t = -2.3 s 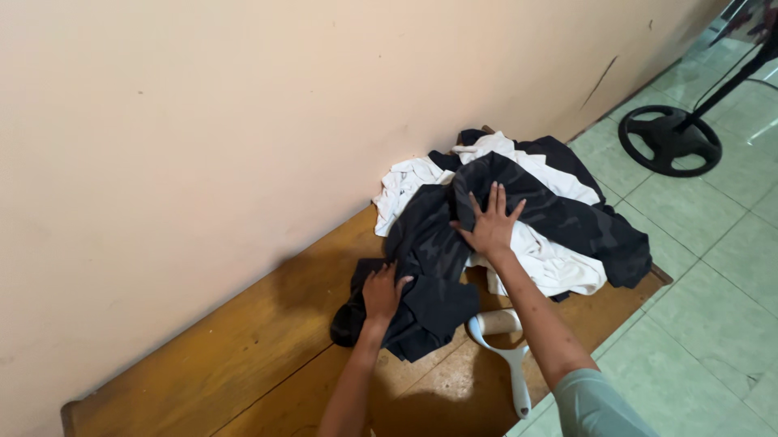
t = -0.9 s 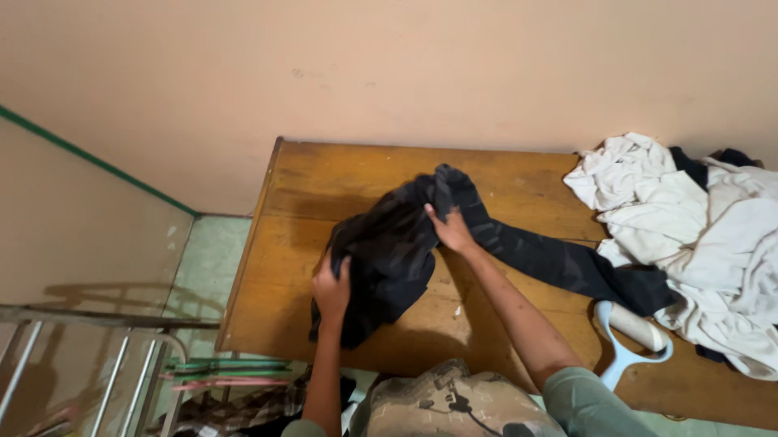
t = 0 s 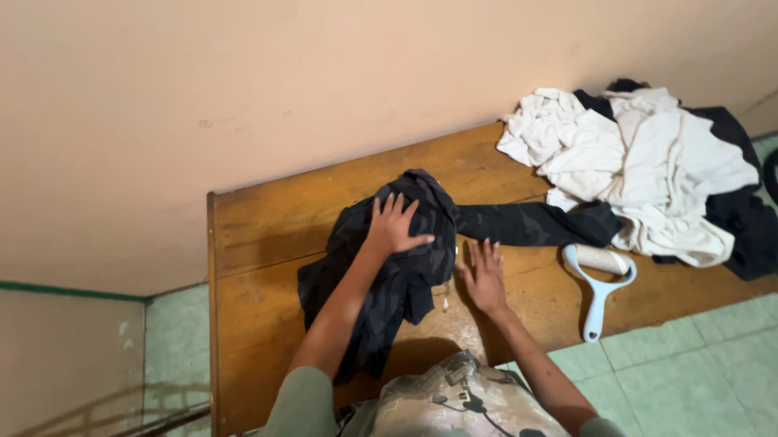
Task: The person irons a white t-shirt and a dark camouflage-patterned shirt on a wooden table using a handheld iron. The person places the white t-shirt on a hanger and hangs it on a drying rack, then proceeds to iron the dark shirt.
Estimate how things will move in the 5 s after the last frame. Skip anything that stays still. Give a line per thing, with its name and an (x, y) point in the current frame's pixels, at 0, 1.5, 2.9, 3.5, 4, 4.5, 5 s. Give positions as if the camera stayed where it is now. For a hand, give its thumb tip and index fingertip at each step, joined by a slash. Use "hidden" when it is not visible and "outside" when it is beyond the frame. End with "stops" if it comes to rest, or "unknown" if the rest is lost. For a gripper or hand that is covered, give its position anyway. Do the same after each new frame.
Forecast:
dark camouflage long-sleeved shirt: (383, 261) (440, 238) (386, 244) (394, 235) (400, 236) (403, 242) (397, 243)
left hand: (428, 241)/(413, 200) (400, 171)/(374, 146) (292, 227)/(255, 230) (336, 224)/(312, 211) (348, 278)/(323, 262) (352, 262)/(325, 246) (344, 266)/(315, 254)
right hand: (460, 264)/(475, 240) (557, 192)/(560, 196) (417, 207)/(425, 181) (416, 269)/(426, 232) (438, 234)/(429, 209) (447, 260)/(472, 236) (466, 243)/(476, 213)

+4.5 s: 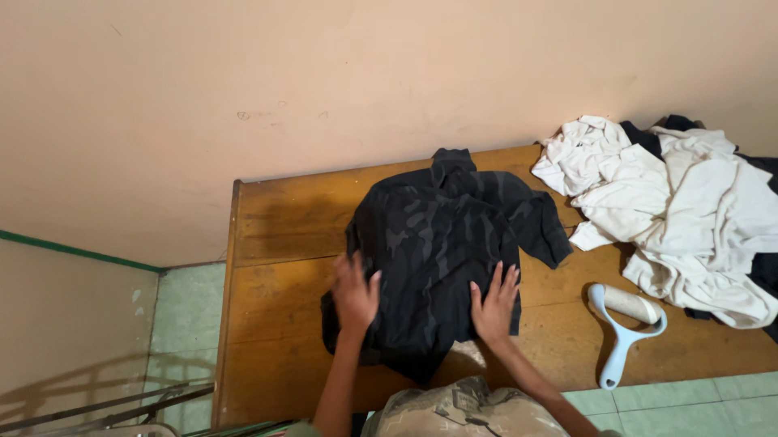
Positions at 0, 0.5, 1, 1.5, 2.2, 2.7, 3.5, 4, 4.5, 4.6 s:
dark camouflage long-sleeved shirt: (432, 261) (423, 260) (412, 273) (412, 257) (401, 260) (394, 251) (396, 248) (409, 258) (409, 252) (409, 251)
left hand: (378, 273)/(354, 253) (368, 275)/(341, 258) (367, 285)/(340, 266) (408, 279)/(385, 252) (362, 269)/(342, 244) (420, 338)/(420, 307) (409, 275)/(398, 262) (400, 331)/(412, 292) (391, 308)/(396, 261) (397, 325)/(387, 272)
right hand: (473, 286)/(502, 266) (493, 271)/(508, 242) (486, 270)/(508, 249) (457, 261)/(487, 240) (484, 249)/(500, 223) (455, 271)/(464, 246) (439, 287)/(428, 268) (527, 319)/(506, 284) (457, 300)/(471, 271) (463, 291)/(475, 264)

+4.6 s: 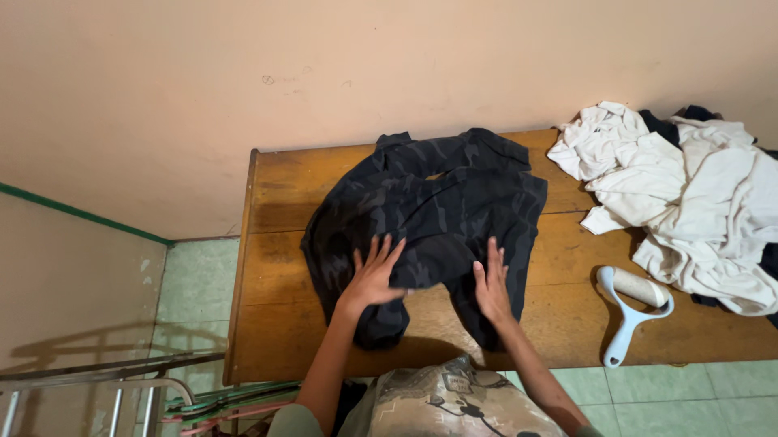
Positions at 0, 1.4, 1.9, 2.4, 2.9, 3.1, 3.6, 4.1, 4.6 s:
dark camouflage long-sleeved shirt: (423, 225) (425, 255) (435, 267) (441, 270) (437, 263) (435, 263) (439, 262) (447, 266) (447, 265)
left hand: (406, 295)/(400, 244) (298, 228)/(295, 230) (318, 259)/(285, 256) (364, 215)/(342, 190) (331, 202)/(325, 200) (326, 213)/(320, 208) (380, 206)/(375, 194) (372, 224)/(383, 200) (338, 245)/(317, 226)
right hand: (473, 267)/(487, 243) (538, 227)/(545, 222) (546, 255)/(557, 237) (447, 211)/(454, 182) (440, 230)/(446, 202) (442, 228)/(449, 203) (396, 198)/(377, 183) (447, 179)/(431, 165) (456, 160)/(441, 147)

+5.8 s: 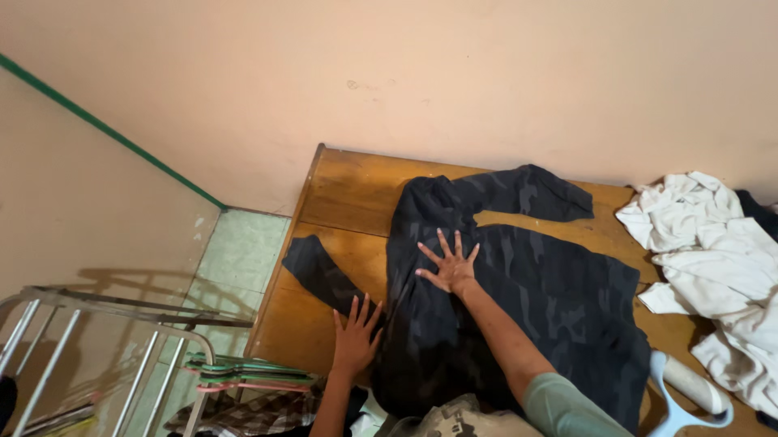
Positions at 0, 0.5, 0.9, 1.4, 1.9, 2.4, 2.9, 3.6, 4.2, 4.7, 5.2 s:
dark camouflage long-sleeved shirt: (492, 297) (498, 308) (501, 307) (500, 317) (496, 320) (479, 334) (466, 351) (464, 372) (456, 385) (446, 378) (435, 350)
left hand: (381, 328)/(380, 300) (389, 340)/(394, 307) (379, 370)/(375, 346) (428, 336)/(406, 295) (417, 336)/(404, 304) (420, 329)/(398, 287) (414, 309)/(400, 280) (412, 334)/(397, 298) (411, 344)/(392, 309) (419, 308)/(404, 278) (433, 306)/(411, 269)
right hand: (416, 272)/(420, 242) (432, 309)/(439, 281) (439, 292)/(447, 267) (468, 299)/(481, 272) (535, 296)/(556, 274) (530, 325)/(552, 299) (544, 313)/(566, 292) (547, 344)/(572, 324) (530, 350)/(553, 326) (493, 269)/(507, 242) (482, 218)/(505, 203)

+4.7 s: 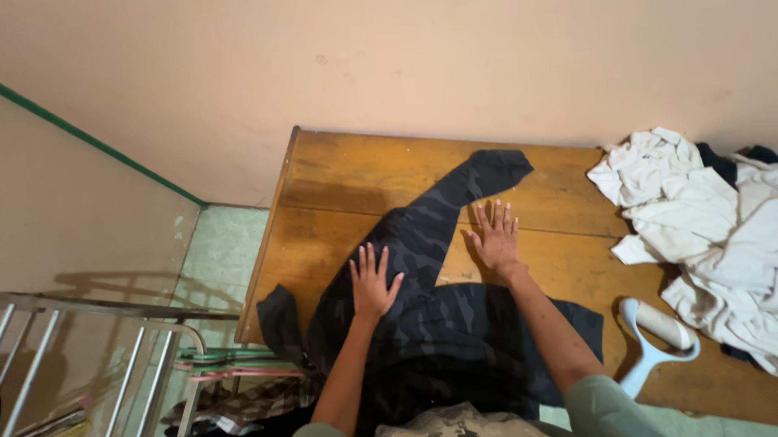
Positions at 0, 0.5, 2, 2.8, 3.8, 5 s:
dark camouflage long-sleeved shirt: (432, 337) (421, 316) (423, 334) (402, 313) (393, 282) (391, 262)
left hand: (401, 275)/(384, 247) (414, 272)/(390, 238) (404, 304)/(384, 269) (400, 280)/(381, 257) (395, 282)/(374, 259) (391, 280)/(369, 255)
right hand: (470, 232)/(481, 204) (456, 184)/(477, 168) (505, 286)/(523, 261) (456, 223)/(463, 195) (426, 220)/(433, 192) (427, 190)/(439, 167)

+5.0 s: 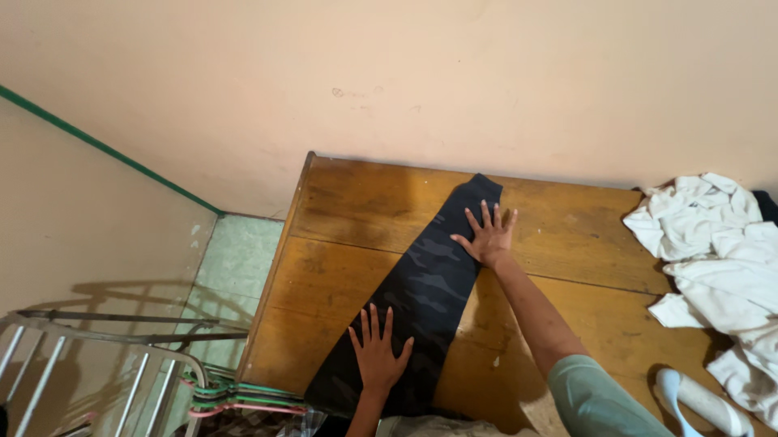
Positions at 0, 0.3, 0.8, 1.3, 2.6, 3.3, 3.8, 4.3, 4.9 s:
light blue lint roller: (703, 410) (703, 410) (703, 410) (694, 423) (502, 236) (489, 228) (472, 217) (507, 235) (479, 218)
left hand: (410, 337)/(388, 308) (410, 338)/(388, 309) (455, 315)/(450, 283) (479, 301)/(481, 272) (436, 322)/(420, 291) stops
right hand: (453, 236)/(467, 210) (448, 250)/(458, 220) (533, 279)/(559, 254) (680, 420)/(732, 419) (492, 250)/(517, 205) (480, 244)/(503, 200) (462, 230)/(484, 186) (498, 249)/(521, 203) (467, 232)/(491, 187)

